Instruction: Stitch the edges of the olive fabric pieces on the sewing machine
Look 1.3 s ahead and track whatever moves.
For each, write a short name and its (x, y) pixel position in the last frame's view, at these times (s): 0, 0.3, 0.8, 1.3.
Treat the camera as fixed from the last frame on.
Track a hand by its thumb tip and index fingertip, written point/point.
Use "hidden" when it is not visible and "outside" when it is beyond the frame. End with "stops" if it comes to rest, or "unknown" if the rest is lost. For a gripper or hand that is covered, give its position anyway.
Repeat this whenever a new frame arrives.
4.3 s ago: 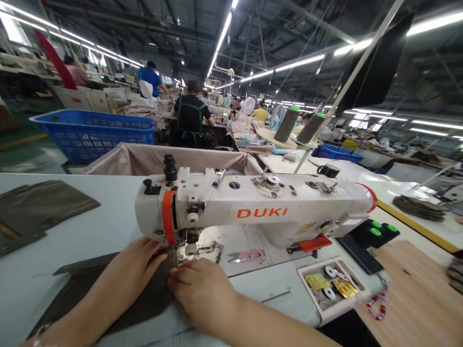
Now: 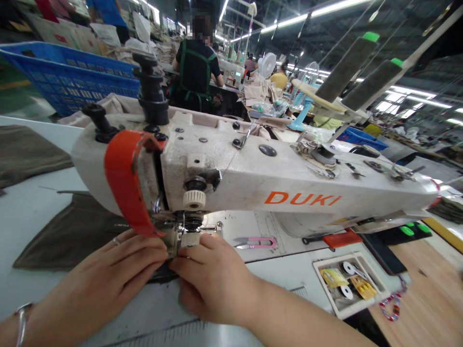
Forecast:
olive fabric piece: (90, 234) (88, 235) (88, 227) (101, 209)
right hand: (179, 283)/(171, 273) (184, 282)/(173, 274) (182, 281)/(170, 271) (182, 268)/(174, 238)

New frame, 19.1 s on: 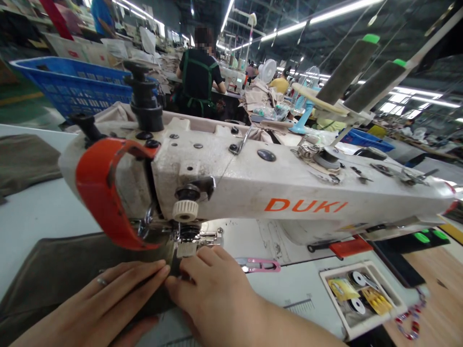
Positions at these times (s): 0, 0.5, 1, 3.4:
olive fabric piece: (83, 270) (89, 271) (85, 268) (97, 223)
right hand: (170, 295)/(169, 283) (173, 294)/(171, 281) (175, 295)/(172, 281) (185, 257)/(175, 257)

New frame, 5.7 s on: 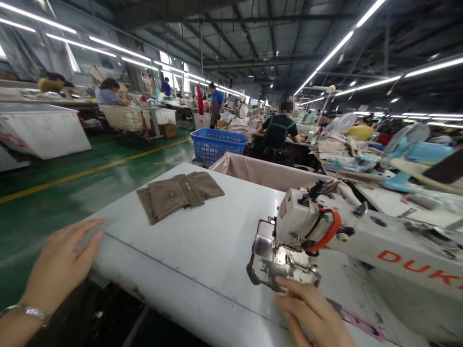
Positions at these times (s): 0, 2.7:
right hand: (291, 308)/(277, 303) (288, 344)/outside

